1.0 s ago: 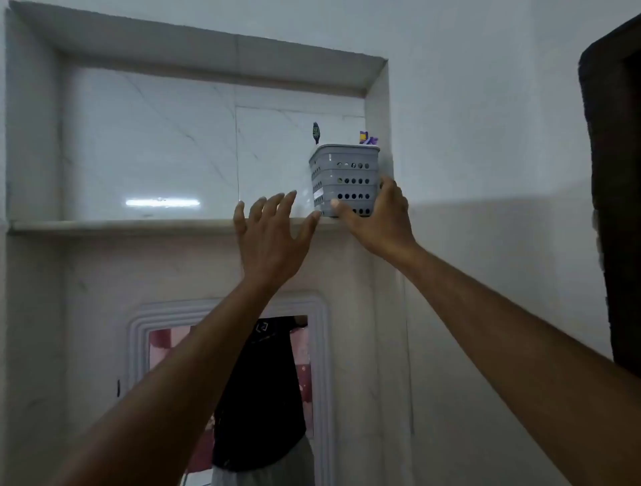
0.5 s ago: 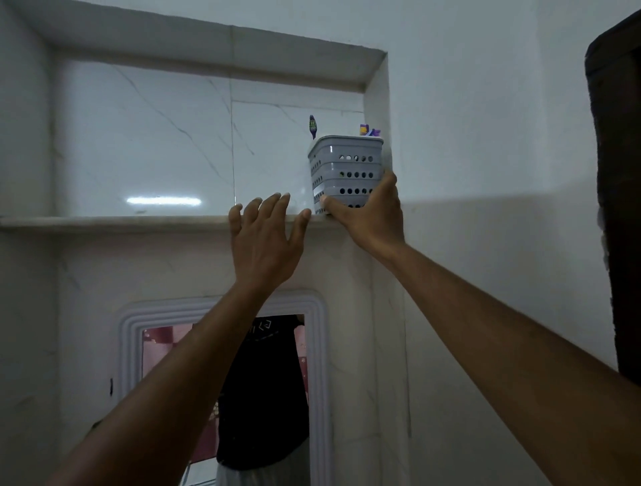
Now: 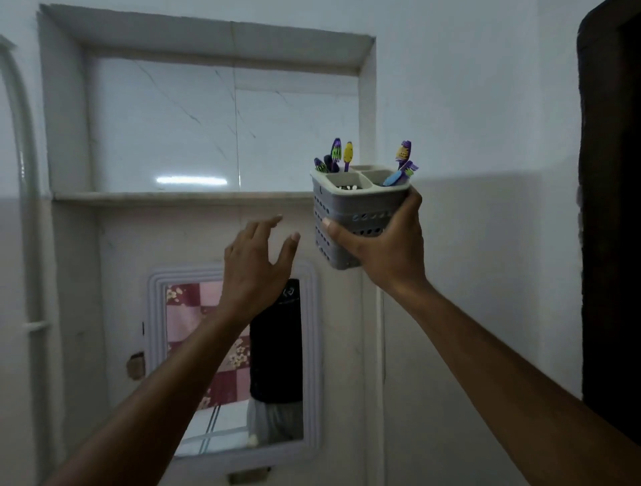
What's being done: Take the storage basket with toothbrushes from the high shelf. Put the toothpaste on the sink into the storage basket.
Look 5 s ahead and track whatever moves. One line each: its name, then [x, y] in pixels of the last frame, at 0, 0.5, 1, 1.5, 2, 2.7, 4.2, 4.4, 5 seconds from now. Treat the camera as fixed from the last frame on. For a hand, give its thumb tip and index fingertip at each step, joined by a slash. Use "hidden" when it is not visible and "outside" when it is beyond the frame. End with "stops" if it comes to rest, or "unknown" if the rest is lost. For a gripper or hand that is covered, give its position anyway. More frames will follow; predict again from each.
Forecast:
gray basket with toothbrushes: [359, 215] [353, 451] outside outside outside outside outside outside outside
left hand: [295, 236]/[280, 218] outside/[262, 470] outside outside outside outside outside outside outside
right hand: [326, 221]/[393, 183] [324, 474]/[382, 416] outside outside outside outside outside outside outside

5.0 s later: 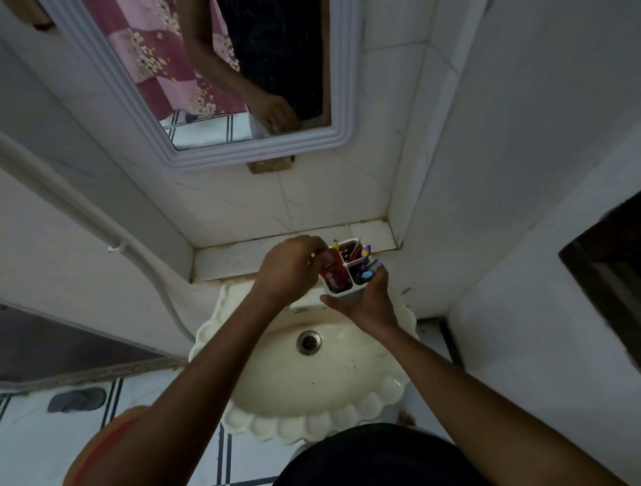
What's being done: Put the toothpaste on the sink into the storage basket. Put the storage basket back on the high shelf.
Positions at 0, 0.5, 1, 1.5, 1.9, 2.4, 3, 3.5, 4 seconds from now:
gray basket with toothbrushes: [348, 273] [347, 272] [342, 274] [344, 253] [380, 177] hidden hidden hidden hidden
purple and red toothpaste tube with white cap: [353, 251] [350, 251] [348, 252] [353, 219] [394, 103] hidden hidden hidden hidden
orange-red toothpaste tube: [335, 271] [336, 275] [331, 276] [329, 236] [364, 122] hidden hidden hidden hidden
left hand: [324, 250]/[325, 250] [318, 258]/[316, 267] [302, 251]/[303, 251] [298, 237]/[292, 222] [306, 155]/[288, 131] outside unknown
right hand: [321, 300]/[364, 267] [319, 302]/[364, 260] [317, 299]/[369, 260] [320, 265]/[369, 230] [346, 172]/[423, 118] unknown

